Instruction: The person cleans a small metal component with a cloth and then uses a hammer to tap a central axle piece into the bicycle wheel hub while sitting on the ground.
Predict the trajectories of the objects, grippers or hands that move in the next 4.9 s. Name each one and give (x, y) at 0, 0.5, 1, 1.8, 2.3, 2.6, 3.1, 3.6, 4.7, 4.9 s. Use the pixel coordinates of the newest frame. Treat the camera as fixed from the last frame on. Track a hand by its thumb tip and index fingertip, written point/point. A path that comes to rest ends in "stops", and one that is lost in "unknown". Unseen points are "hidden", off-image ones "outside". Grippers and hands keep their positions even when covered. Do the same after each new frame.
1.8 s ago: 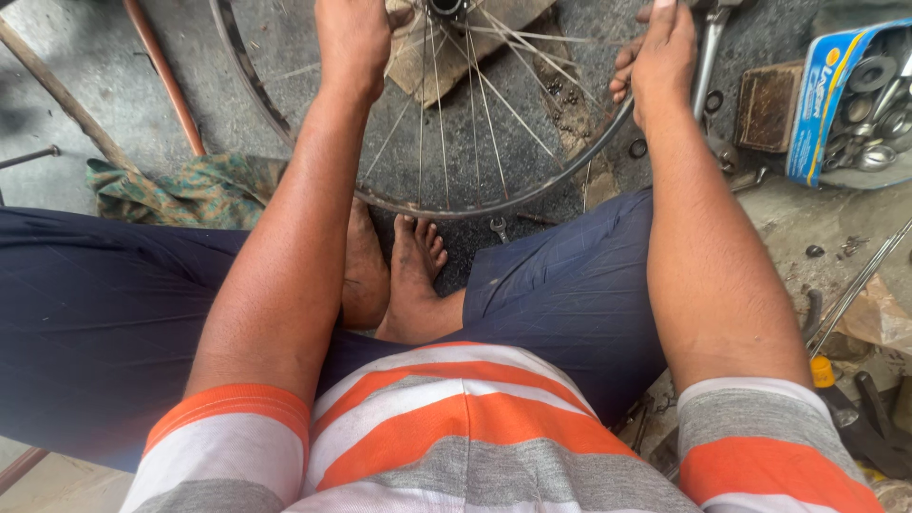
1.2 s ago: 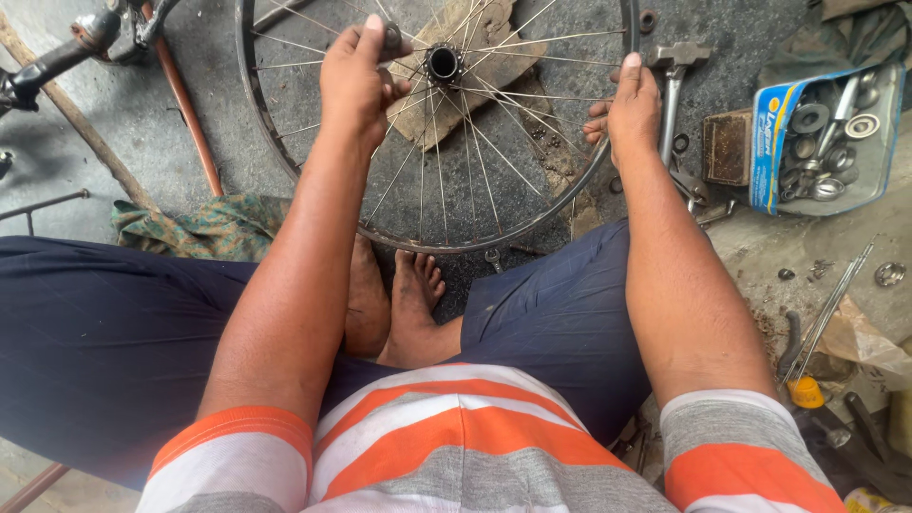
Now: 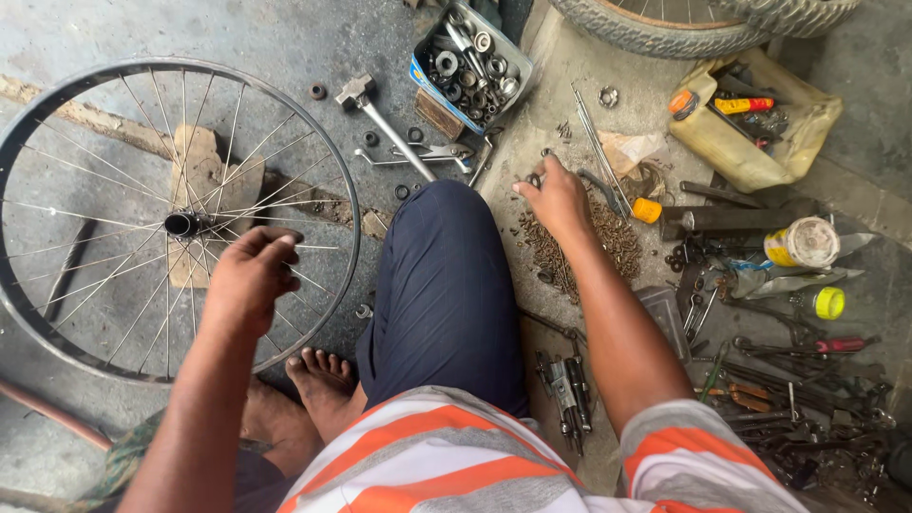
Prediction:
steel-handled hammer: (385, 125) (385, 125) (385, 125) (385, 125) (385, 125) (385, 125) (385, 125) (385, 125) (429, 179) (434, 192)
cylindrical metal socket: (282, 254) (268, 262) (322, 248) (301, 253) (305, 256) (303, 257) (201, 302) (212, 311) (205, 296) (216, 289)
shiny bearing cup: hidden hidden hidden hidden (662, 312) (634, 251) (269, 234) (231, 255) (229, 271) (229, 271)
clear plastic lidded parts box: (661, 322) (661, 322) (657, 290) (691, 305) (706, 301) (706, 301) hidden hidden hidden hidden
left hand: (290, 241)/(298, 242) (256, 254)/(266, 245) (318, 230)/(328, 228) (306, 244)/(312, 234) (308, 242)/(314, 234) (297, 249)/(305, 237) (201, 298)/(206, 281) (223, 312)/(227, 297) (224, 303)/(195, 284) (238, 296)/(207, 275)
right hand: (516, 188)/(538, 174) (557, 173)/(575, 160) (626, 323)/(680, 283) (651, 322)/(663, 308) (661, 320)/(670, 317) (626, 264)/(634, 257) (273, 244)/(262, 220) (239, 266)/(225, 243) (427, 181)/(446, 164) (435, 189)/(449, 174)

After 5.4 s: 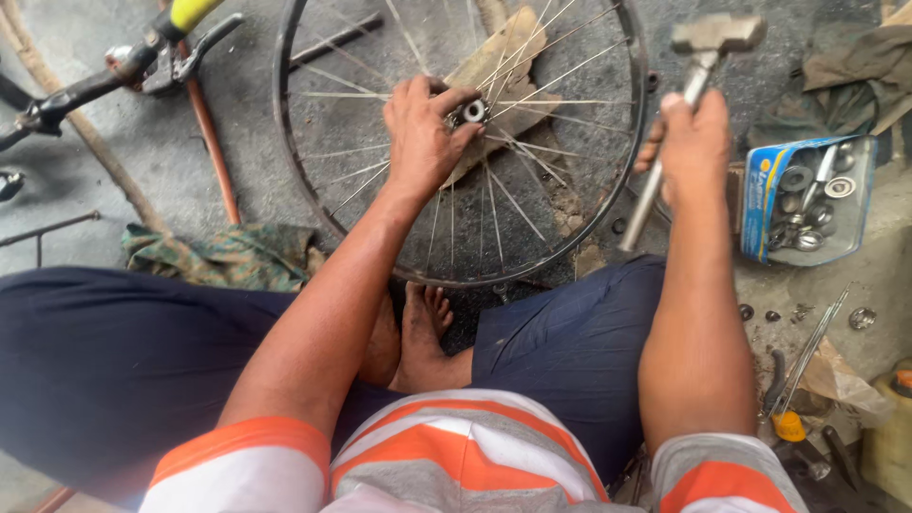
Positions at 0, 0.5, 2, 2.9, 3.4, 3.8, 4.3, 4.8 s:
steel-handled hammer: (683, 114) (519, 144) (568, 168) (532, 143) (510, 139) (505, 158) (540, 163) (511, 151)
cylindrical metal socket: (473, 111) (478, 117) (412, 61) (482, 110) (482, 115) (470, 130) (419, 91) (467, 122)
left hand: (480, 133)/(474, 98) (482, 135)/(477, 98) (431, 79)/(405, 55) (485, 129)/(480, 94) (484, 135)/(482, 95) (478, 143)/(477, 113) (442, 97)/(423, 98) (473, 128)/(460, 111)
right hand: (673, 99)/(675, 105) (509, 159)/(531, 152) (551, 159)/(569, 164) (518, 152)/(536, 146) (506, 143)/(531, 135) (503, 168)/(522, 156) (527, 163)/(544, 163) (506, 159)/(524, 144)

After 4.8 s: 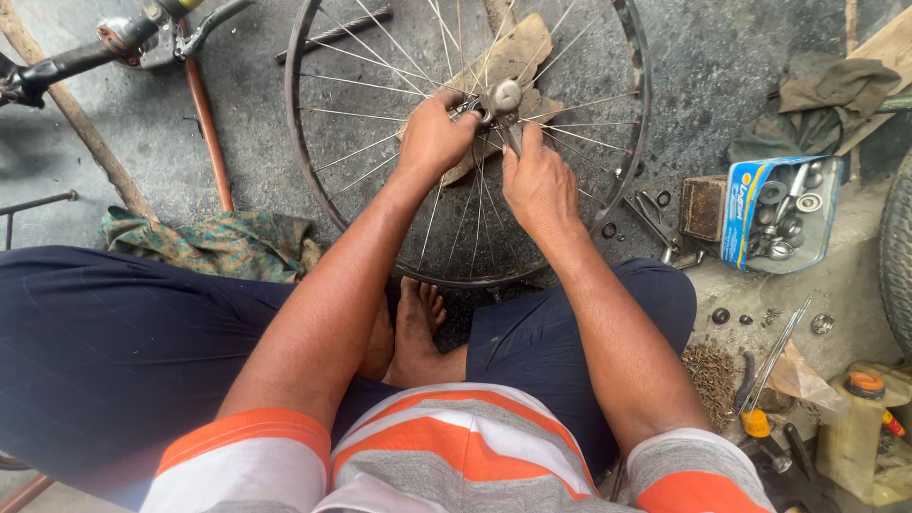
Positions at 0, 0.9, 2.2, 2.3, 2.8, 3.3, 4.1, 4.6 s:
steel-handled hammer: (516, 140) (550, 118) (509, 137) (524, 127) (532, 146) (544, 156) (571, 127) (613, 124)
cylindrical metal socket: (467, 107) (466, 110) (466, 111) (469, 109) (467, 118) (439, 70) (471, 114) (449, 88)
left hand: (474, 113)/(459, 95) (476, 125)/(468, 99) (479, 143)/(475, 97) (480, 141)/(477, 90) (478, 146)/(478, 99) (435, 103)/(445, 69) (480, 132)/(470, 96) (461, 102)/(450, 72)
right hand: (507, 147)/(526, 133) (534, 134)/(551, 124) (503, 146)/(522, 137) (513, 142)/(534, 119) (515, 156)/(532, 148) (527, 149)/(543, 156) (557, 118)/(570, 128) (624, 83)/(624, 87)

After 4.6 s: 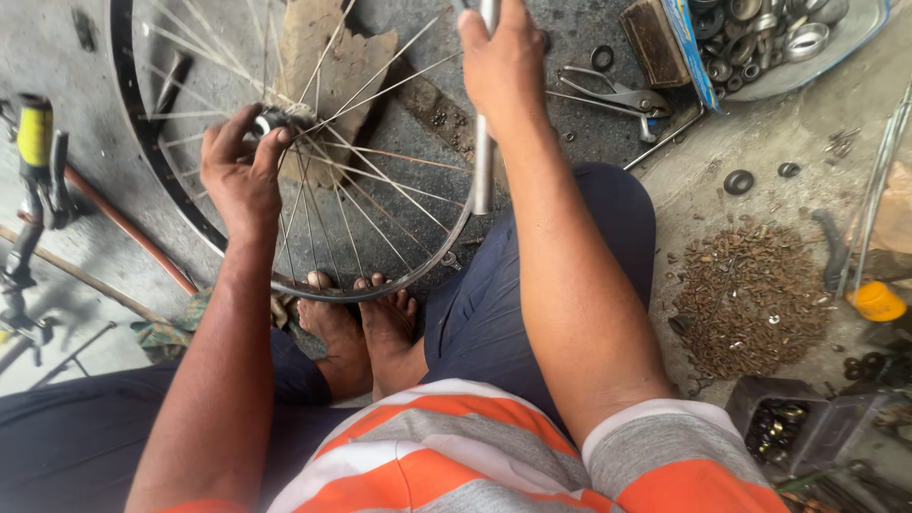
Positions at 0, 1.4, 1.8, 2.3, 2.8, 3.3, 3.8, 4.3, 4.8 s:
steel-handled hammer: (487, 71) (468, 67) (501, 71) (436, 147) (280, 225) (297, 213) (327, 234) (369, 218) (343, 221)
cylindrical metal socket: (265, 127) (271, 122) (268, 136) (253, 166) (260, 182) (264, 184) (263, 190) (254, 187) (262, 179)
left hand: (288, 135)/(257, 109) (307, 133)/(266, 93) (285, 154)/(258, 124) (269, 188)/(236, 152) (273, 200)/(235, 163) (279, 205)/(251, 171) (275, 209)/(249, 176) (283, 218)/(239, 158) (286, 202)/(257, 160)
right hand: (470, 16)/(484, 12) (464, 16)/(479, 17) (484, 41)/(500, 43) (403, 149)/(431, 150) (271, 240)/(289, 223) (297, 232)/(314, 214) (290, 254)/(326, 278) (344, 218)/(365, 202) (325, 231)/(346, 216)

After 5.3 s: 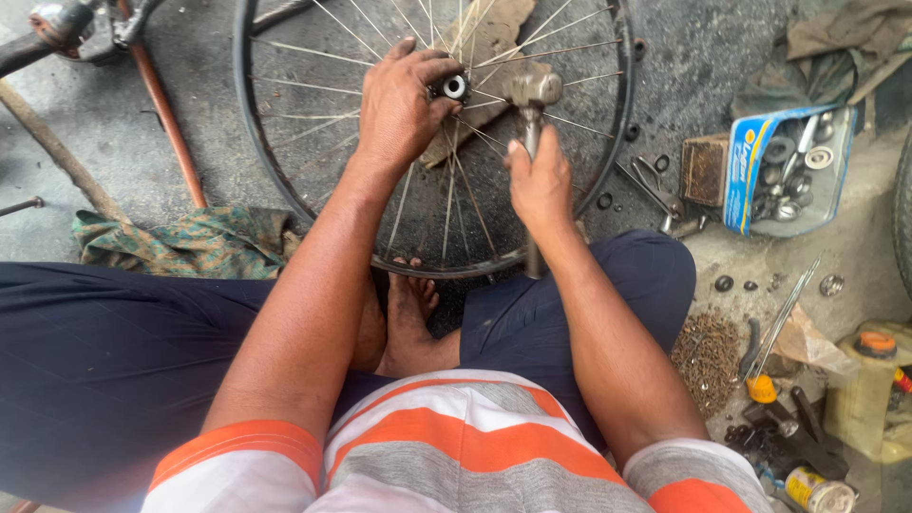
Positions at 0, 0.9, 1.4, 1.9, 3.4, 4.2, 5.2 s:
steel-handled hammer: (533, 145) (536, 80) (601, 102) (562, 110) (537, 97) (632, 70) (643, 142)
cylindrical metal socket: (455, 87) (456, 57) (424, 39) (418, 33) (413, 34) (384, 58) (386, 94)
left hand: (456, 114)/(457, 69) (456, 78)/(462, 37) (424, 63)/(427, 22) (416, 62)/(419, 19) (416, 56)/(418, 21) (399, 53)/(395, 27) (417, 138)/(373, 119)
right hand: (516, 142)/(529, 143) (525, 89)/(545, 79) (616, 23)/(612, 40) (579, 31)/(575, 36) (562, 23)/(556, 34) (627, 54)/(636, 54) (635, 130)/(644, 127)

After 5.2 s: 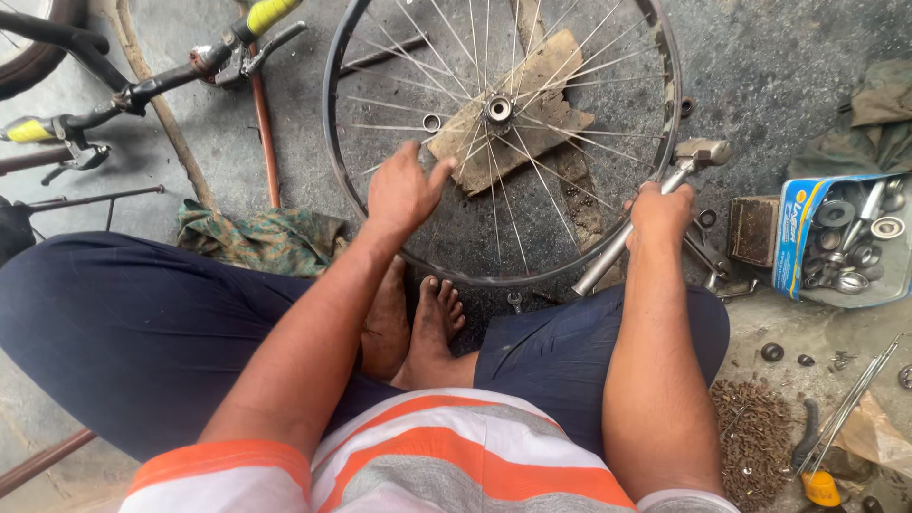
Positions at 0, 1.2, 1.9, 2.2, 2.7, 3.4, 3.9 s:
steel-handled hammer: (658, 197) (649, 194) (649, 202) (647, 205) (640, 213) (565, 122) (564, 128)
cylindrical metal socket: (432, 124) (427, 148) (454, 84) (504, 96) (507, 92) (518, 97) (523, 105)
left hand: (452, 163)/(417, 144) (453, 161)/(426, 145) (461, 102)/(454, 73) (505, 101)/(504, 76) (508, 109)/(508, 77) (525, 116)/(515, 78) (528, 121)/(526, 83)
right hand: (651, 185)/(661, 184) (640, 185)/(649, 184) (631, 199)/(652, 194) (634, 197)/(658, 193) (631, 205)/(650, 206) (549, 135)/(576, 106) (557, 139)/(580, 127)

